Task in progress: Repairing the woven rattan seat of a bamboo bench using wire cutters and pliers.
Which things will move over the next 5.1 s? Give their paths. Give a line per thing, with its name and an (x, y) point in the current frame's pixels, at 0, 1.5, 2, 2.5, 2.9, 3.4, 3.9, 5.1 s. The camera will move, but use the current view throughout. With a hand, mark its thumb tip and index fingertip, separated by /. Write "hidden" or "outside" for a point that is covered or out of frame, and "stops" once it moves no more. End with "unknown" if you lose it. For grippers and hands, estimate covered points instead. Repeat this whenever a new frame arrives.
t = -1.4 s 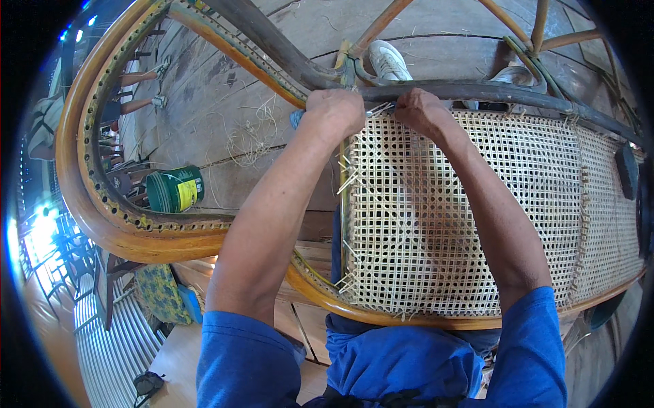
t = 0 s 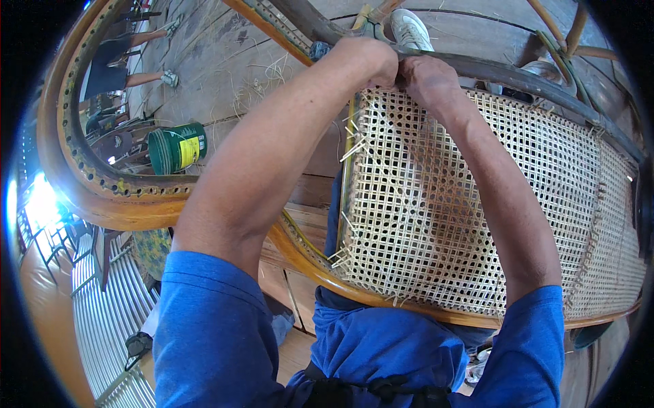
small knife with blue wrapped handle: (320, 51) (338, 44) (322, 61) (292, 67) (270, 96) (311, 59) hidden (350, 79)
left hand: (379, 85)/(369, 84) (375, 81)/(382, 79) (371, 86)/(379, 79) (347, 90)/(351, 79) (352, 91)/(334, 85) (366, 80)/(362, 73) (385, 80)/(365, 73) (368, 91)/(338, 106)
right hand: (407, 76)/(402, 76) (397, 89)/(404, 83) (402, 83)/(406, 82) (395, 81)/(394, 74) (370, 80)/(368, 77) (392, 87)/(397, 82) (389, 88)/(385, 66) (447, 81)/(446, 82)

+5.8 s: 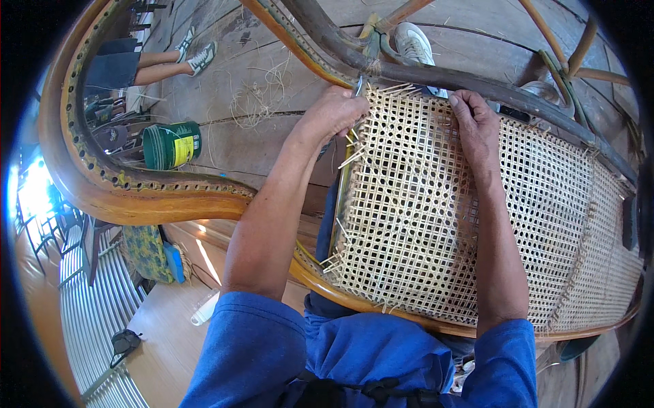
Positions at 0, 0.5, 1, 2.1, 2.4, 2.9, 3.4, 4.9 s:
small knife with blue wrapped handle: (357, 90) (361, 81) (284, 94) (272, 89) (344, 86) (355, 88) (353, 90) (337, 101)
left hand: (367, 107)/(357, 116) (365, 97)/(343, 105) (344, 99)/(344, 92) (333, 99)/(330, 95) (353, 105)/(338, 100) (360, 103)/(342, 111) (358, 107)/(347, 115) (355, 106)/(357, 112)
right hand: (453, 99)/(450, 99) (368, 99)/(371, 103) (383, 103)/(385, 99) (386, 99)/(386, 93) (385, 100)/(381, 96) (383, 102)/(383, 99) (379, 100)/(376, 94) (373, 109)/(364, 103)

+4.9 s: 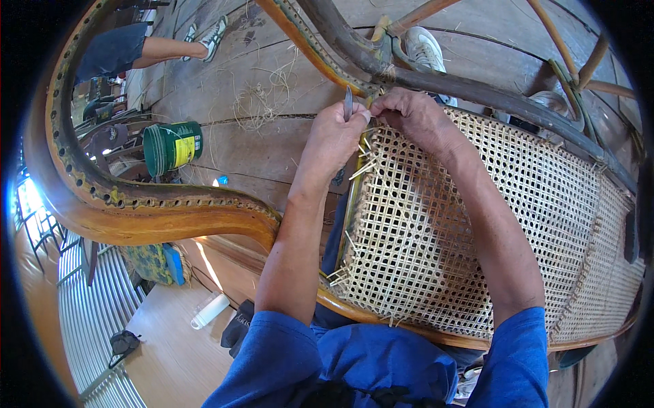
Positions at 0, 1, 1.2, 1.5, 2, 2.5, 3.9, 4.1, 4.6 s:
small knife with blue wrapped handle: (347, 107) (352, 131) (353, 133) (352, 129) (355, 116) (354, 117) (310, 107) (341, 111) (344, 115)
wire cutters with black looped handles: hidden hidden hidden hidden hidden hidden (453, 355) (457, 357) (474, 365)
left hand: (367, 114)/(368, 120) (360, 130)/(358, 134) (359, 132)/(355, 135) (358, 127)/(353, 122) (373, 119)/(368, 129) (362, 122)/(361, 132) (337, 112)/(342, 118) (359, 119)/(359, 121) (364, 118)/(365, 119)
right hand: (385, 117)/(375, 110) (380, 124)/(395, 129) (379, 116)/(393, 125) (454, 102)/(469, 119) (439, 138)/(438, 139) (422, 111)/(418, 119) (461, 363)/(467, 360) (446, 371)/(454, 366) (464, 372)/(468, 352)

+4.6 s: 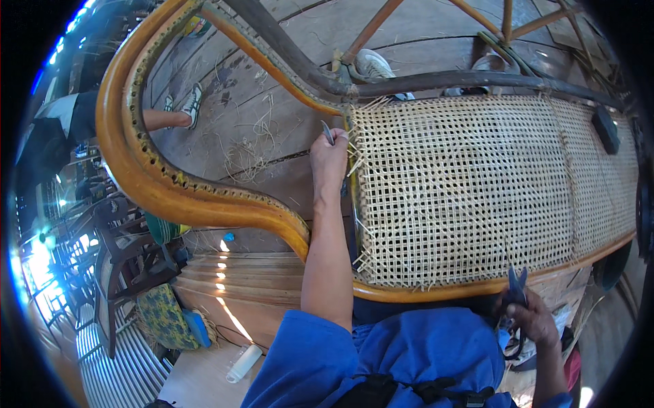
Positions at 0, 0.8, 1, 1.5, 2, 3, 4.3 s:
small knife with blue wrapped handle: (328, 136) (339, 141) (339, 141) (327, 139) (329, 134) (341, 123) (294, 143)
wire cutters with black looped handles: (515, 301) (406, 145) (408, 144) (410, 139) (408, 142) (412, 147) (452, 157)
right hand: (509, 310)/(504, 295) (372, 144)/(404, 156) (370, 144)/(398, 151) (380, 142)/(402, 144) (373, 137)/(401, 154) (369, 136)/(387, 152) (414, 126)/(417, 146)

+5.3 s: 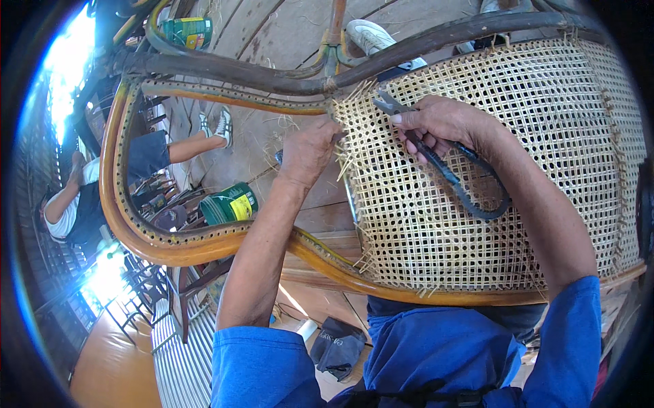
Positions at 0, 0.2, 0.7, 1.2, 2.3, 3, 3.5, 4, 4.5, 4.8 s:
small knife with blue wrapped handle: (280, 157) (320, 134) (336, 137) (340, 135) (342, 139) (340, 138) (344, 132) (317, 137) (330, 127) (336, 126)
wire cutters with black looped handles: (441, 156) (436, 159) (430, 161) (430, 159) (432, 105) (432, 105) (432, 105) (442, 111) (395, 112) (384, 114)
left hand: (339, 136)/(340, 130) (334, 138)/(334, 133) (342, 137)/(340, 129) (341, 138)/(340, 127) (348, 133)/(348, 135) (351, 134)/(350, 136) (349, 134)/(345, 132) (312, 135)/(315, 134) (333, 131)/(333, 128) (340, 129)/(338, 126)
right hand: (392, 117)/(406, 140) (387, 140)/(412, 152) (391, 138)/(409, 153) (391, 134)/(409, 150) (349, 133)/(365, 124) (351, 134)/(356, 130) (357, 123)/(360, 122) (479, 130)/(443, 75) (421, 102)/(400, 88) (405, 102)/(387, 89)

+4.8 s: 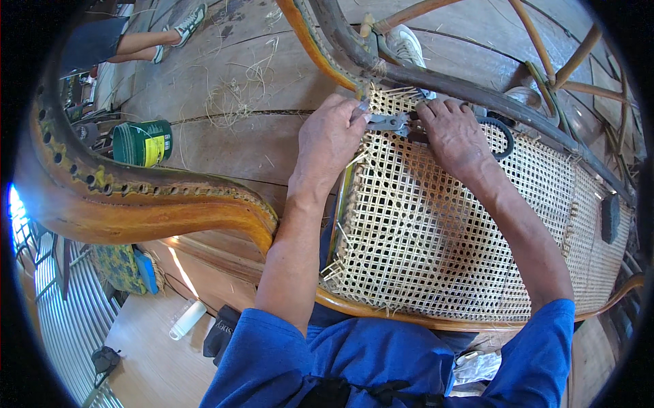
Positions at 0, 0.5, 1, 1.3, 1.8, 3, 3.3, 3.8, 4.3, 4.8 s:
small knife with blue wrapped handle: (359, 110) (358, 97) (354, 98) (353, 96) (350, 97) (342, 114) (340, 117) (328, 115) (312, 91) (313, 73)
wire cutters with black looped handles: (429, 133) (426, 126) (424, 126) (422, 122) (422, 119) (434, 179) (432, 175) (527, 185) (548, 239) (548, 239)
left hand: (364, 117)/(357, 111) (363, 110)/(356, 111) (361, 110)/(354, 109) (362, 107)/(355, 111) (361, 106)/(356, 111) (357, 117)/(348, 125) (354, 119)/(347, 126) (344, 114)/(342, 119) (335, 98)/(329, 106) (341, 85)/(337, 88)
right hand: (436, 128)/(426, 107) (433, 124)/(420, 109) (433, 136)/(423, 110) (434, 122)/(422, 107) (432, 124)/(418, 103) (401, 145)/(419, 185) (398, 140)/(415, 181) (508, 193)/(522, 193) (548, 298)/(558, 293) (430, 364)/(432, 364)

